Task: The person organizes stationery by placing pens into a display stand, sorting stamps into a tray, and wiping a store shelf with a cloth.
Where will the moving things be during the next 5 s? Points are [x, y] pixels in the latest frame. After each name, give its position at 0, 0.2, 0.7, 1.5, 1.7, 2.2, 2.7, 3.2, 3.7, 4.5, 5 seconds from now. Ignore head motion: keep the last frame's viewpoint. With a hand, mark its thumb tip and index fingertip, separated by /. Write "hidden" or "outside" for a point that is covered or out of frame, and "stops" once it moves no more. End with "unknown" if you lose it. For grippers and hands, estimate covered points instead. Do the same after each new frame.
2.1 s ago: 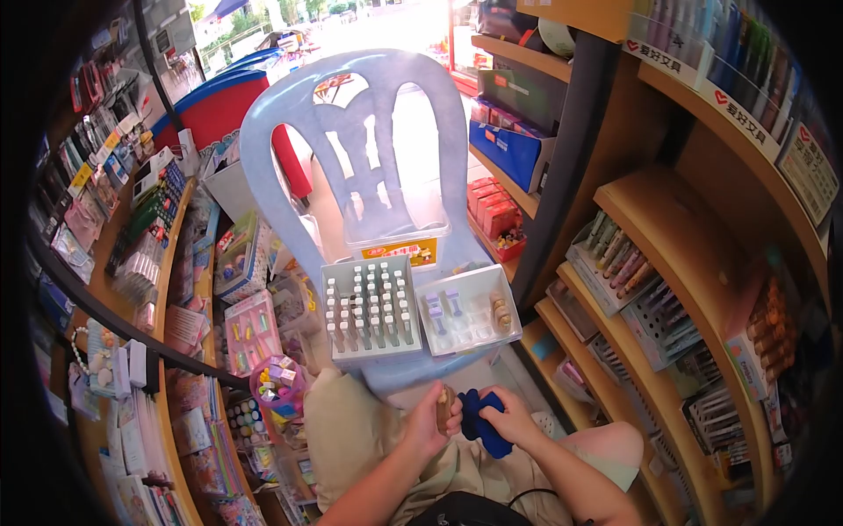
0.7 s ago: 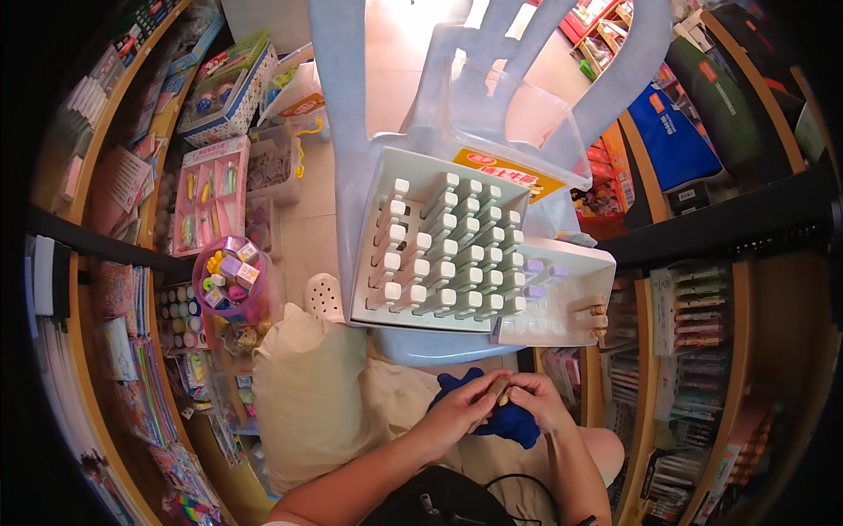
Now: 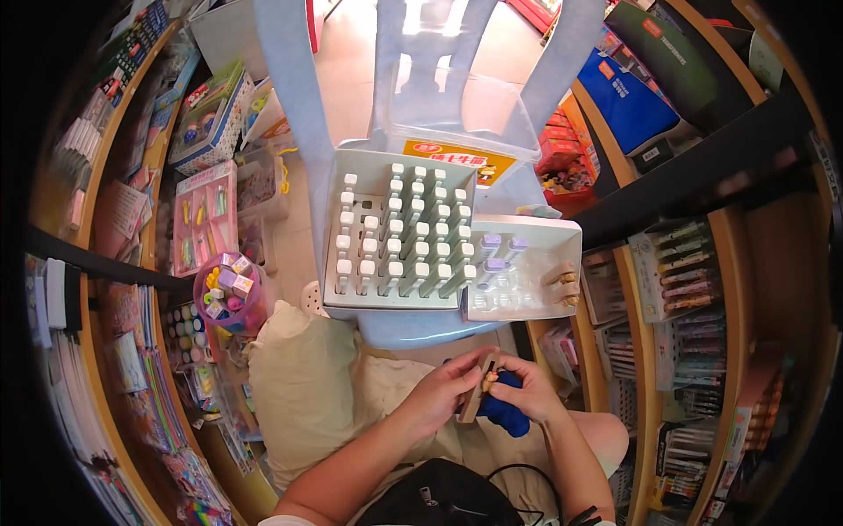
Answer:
blue cloth: [503, 408] [505, 409] [505, 410] [501, 392] [496, 386] [492, 382] [510, 398] [507, 398] [521, 422] [509, 411] [527, 407]
brown capybara stationery stick: [478, 387] [480, 391] [480, 396] [475, 390] [472, 391] [486, 395] [492, 391] [501, 403] [500, 396] [500, 380] [488, 389]
left hand: [480, 370]/[493, 353] [483, 375]/[496, 355] [485, 381]/[496, 360] [482, 375]/[488, 354] [481, 376]/[485, 356] [488, 388]/[490, 368] [494, 390]/[496, 366] [505, 409]/[506, 384] [494, 411]/[500, 382] [493, 382]/[500, 372] [483, 386]/[496, 376]
right hand: [490, 386]/[487, 375] [487, 393]/[490, 385] [493, 393]/[487, 387] [483, 395]/[495, 374] [483, 396]/[493, 380] [499, 384]/[502, 366] [503, 392]/[508, 364] [509, 400]/[513, 376] [519, 399]/[517, 378] [524, 360]/[511, 357] [571, 355]/[544, 364]

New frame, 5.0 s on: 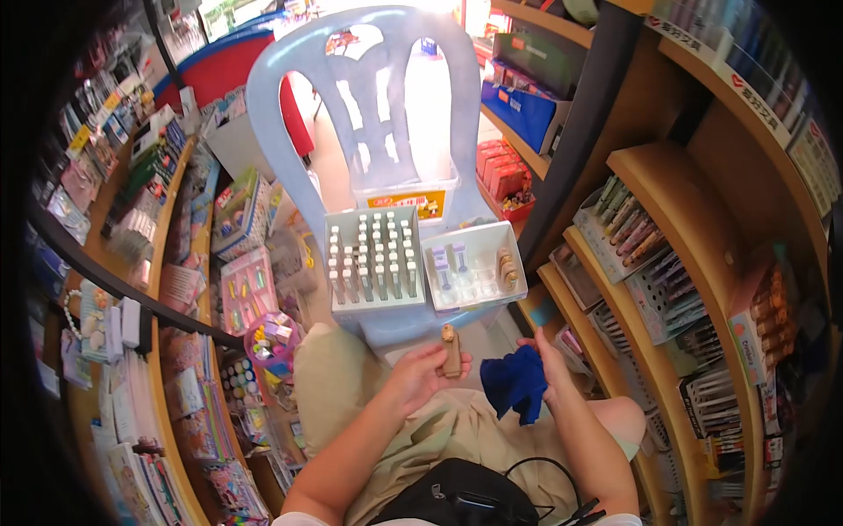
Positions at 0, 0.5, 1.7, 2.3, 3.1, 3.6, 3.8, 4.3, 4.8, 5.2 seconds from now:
blue cloth: [514, 383] [519, 377] [519, 351] [516, 349] [533, 350] [535, 346] [521, 367] [534, 359] [535, 346] [539, 338]
brown capybara stationery stick: [450, 352] [375, 237] [377, 225] stops
brown capybara stationery stick: [504, 259] [504, 259] [504, 259] [498, 247] [504, 313] [484, 337] [486, 340] [379, 236] stops
brown capybara stationery stick: [508, 274] [508, 274] [508, 274] [508, 274] [508, 274] [508, 274] [508, 274] [508, 274] [508, 274] [489, 252]
left hand: [442, 347]/[457, 343] [369, 241]/[366, 231] [507, 286]/[518, 258] [505, 256]/[513, 236] [519, 329]/[520, 310] [499, 352]/[500, 324] [486, 338]/[483, 313] [381, 239]/[392, 223] [503, 269]/[498, 247] [493, 260]/[488, 243]
right hand: [540, 328]/[520, 342] [551, 322]/[531, 338] [551, 306]/[536, 318] [546, 305]/[532, 316] [535, 315]/[541, 303] [515, 356]/[515, 335] [521, 349]/[523, 332] [521, 347]/[522, 330] [528, 330]/[537, 308] [539, 316]/[549, 297]

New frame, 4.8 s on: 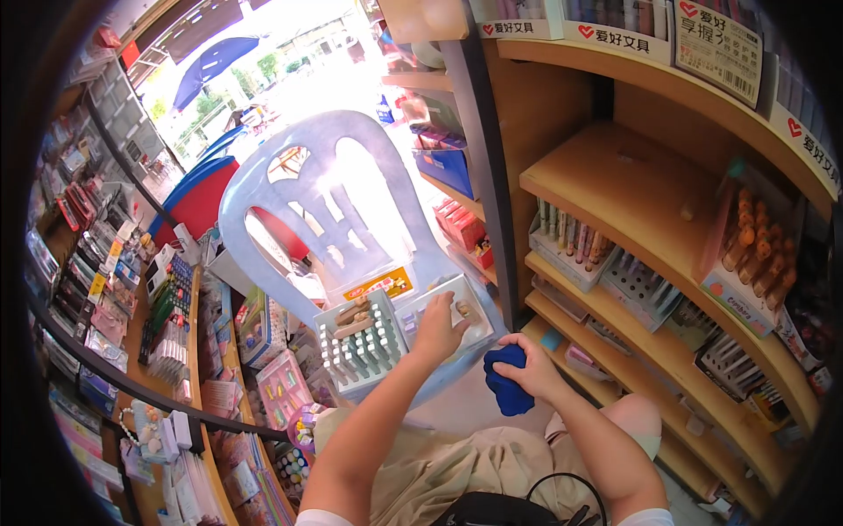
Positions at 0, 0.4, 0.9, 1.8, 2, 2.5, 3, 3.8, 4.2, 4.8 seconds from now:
blue cloth: [507, 380] [510, 371] [508, 403] [483, 423] [479, 439] [483, 420] [487, 404] [467, 362] [468, 363] [464, 373]
brown capybara stationery stick: [468, 313] [455, 306] [480, 396] [458, 405] [418, 379] [351, 333] [347, 339] stops
white display box: [448, 318] [448, 318] [448, 318] [448, 318] [448, 318] [448, 318] [441, 324] [446, 348] stops
purple and white stationery stick: [416, 334] [416, 334] [416, 334] [416, 334] [416, 334] [416, 334] [416, 334] [416, 334] [416, 334] [429, 373]
left hand: [466, 319]/[455, 301] [459, 313]/[450, 300] [486, 403]/[483, 399] [462, 404]/[455, 390] [420, 378]/[415, 365] [342, 342]/[344, 321] [435, 374]/[426, 360] [442, 405]/[437, 401] [444, 400]/[421, 391] [432, 390]/[413, 375]
right hand: [494, 368]/[500, 345] [502, 352]/[511, 331] [486, 384]/[487, 379] [468, 402]/[461, 397] [460, 428]/[452, 421] [469, 401]/[463, 395] [486, 379]/[485, 375] [453, 375]/[453, 338] [459, 373]/[453, 341] [455, 372]/[447, 343]

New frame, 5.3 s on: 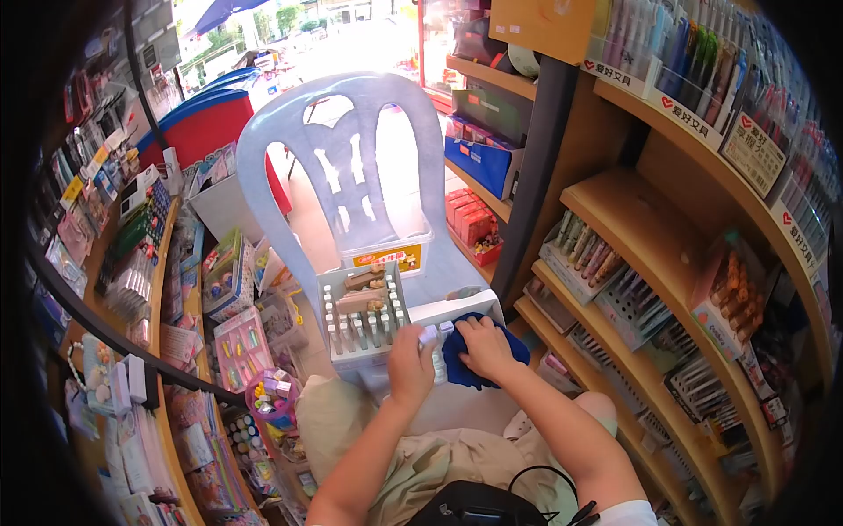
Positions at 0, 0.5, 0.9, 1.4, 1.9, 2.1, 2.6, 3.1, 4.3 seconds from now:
blue cloth: [477, 355] [480, 355] [480, 355] [480, 353] [479, 352] [480, 352] [477, 324] [504, 392] [499, 400]
white display box: [457, 333] [458, 332] [462, 331] [460, 330] [458, 329] [459, 329] [451, 303] [452, 310] [452, 310]
purple and white stationery stick: [425, 339] [428, 341] [422, 318] [435, 338] [426, 328] [422, 324] [411, 312] [466, 368] [477, 399]
purple and white stationery stick: [431, 330] [435, 331] [442, 313] [450, 332] [444, 336] [442, 337] [435, 342] [480, 361] [489, 392]
purple and white stationery stick: [445, 327] [445, 327] [445, 327] [451, 326] [447, 320] [447, 320] [459, 329] [482, 396] [492, 386]
left hand: [431, 342]/[423, 333] [429, 344]/[427, 330] [446, 327]/[435, 315] [452, 344]/[443, 322] [445, 330]/[442, 317] [439, 332]/[443, 316] [447, 317]/[443, 312] [492, 370]/[488, 362] [499, 394]/[488, 375]
right hand: [463, 355]/[461, 331] [464, 356]/[462, 331] [465, 354]/[462, 329] [464, 356]/[461, 327] [463, 354]/[461, 327] [464, 353]/[462, 327] [459, 308]/[464, 297] [500, 367]/[499, 357] [499, 382]/[502, 377]

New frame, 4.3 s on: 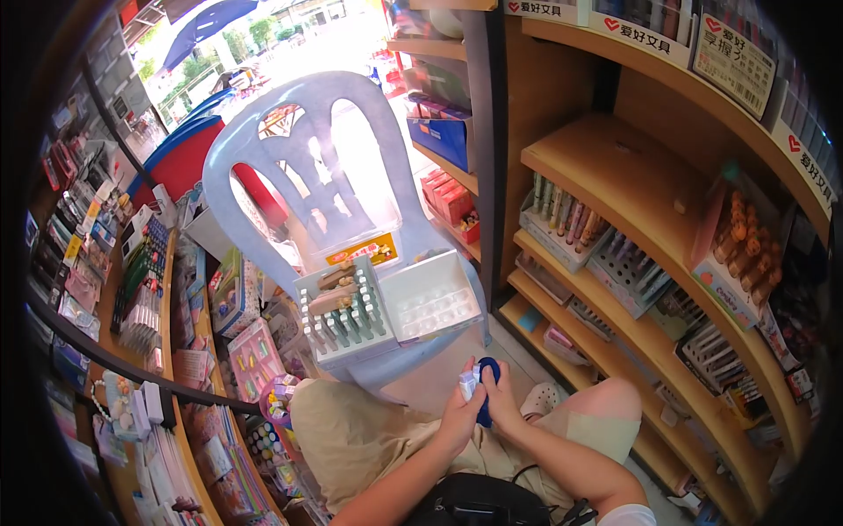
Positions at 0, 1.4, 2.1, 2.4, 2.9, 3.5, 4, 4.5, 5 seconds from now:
blue cloth: [487, 387] [414, 296] [451, 322] [441, 311] [442, 313] [450, 316] [433, 298] [453, 286] [434, 312]
white display box: [429, 297] [429, 297] [449, 292] [448, 289] [448, 291] [437, 288] [429, 285] [435, 289] [427, 288]
purple and white stationery stick: [466, 387] [432, 364] [436, 359] [428, 363] [426, 356] [427, 353] stops
purple and white stationery stick: [470, 380] [435, 358] [439, 353] [431, 357] [430, 350] stops
left hand: [479, 382]/[471, 361] [440, 383]/[419, 334] [442, 380]/[413, 331] [441, 378]/[413, 333] [441, 368]/[408, 331] [432, 370]/[411, 322] [426, 367]/[420, 335] stops
right hand: [483, 368]/[490, 361] [405, 312]/[401, 279] [426, 304]/[431, 289] [431, 312]/[421, 290] [433, 310]/[416, 301] [446, 319]/[434, 331] [428, 305]/[414, 297] [444, 292]/[437, 271] [432, 290]/[427, 276]

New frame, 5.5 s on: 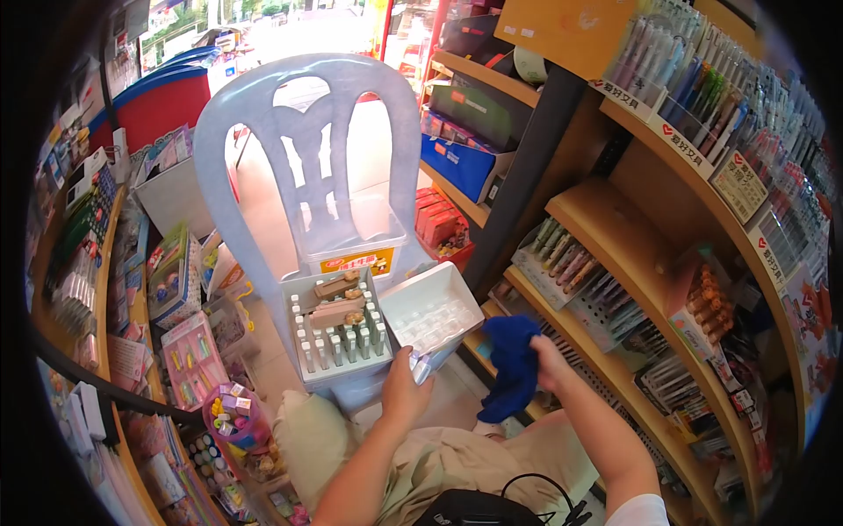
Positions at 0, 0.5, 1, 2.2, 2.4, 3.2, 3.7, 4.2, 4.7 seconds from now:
blue cloth: [510, 364] [610, 269] [611, 241] stops
purple and white stationery stick: [419, 370] [429, 381] [437, 384] [427, 378] stops
purple and white stationery stick: [424, 364] [437, 377] [444, 380] [430, 372] [437, 374] [437, 372] [438, 357] [392, 309] [393, 306]
purple and white stationery stick: hidden hidden [453, 406] [448, 330] [421, 298] [394, 307] [388, 305] hidden hidden
left hand: [430, 377]/[409, 347] [447, 389]/[426, 360] [457, 392]/[453, 376] [448, 383]/[433, 370] [453, 388]/[438, 372] [447, 384]/[445, 370] [442, 376]/[444, 361] stops
right hand: [523, 338]/[507, 331] [631, 265]/[628, 239] [510, 361]/[515, 339] [450, 338]/[450, 317] [420, 310]/[419, 293] [401, 316]/[398, 303] [439, 351]/[433, 344] [401, 319]/[393, 308] [402, 322]/[390, 308]

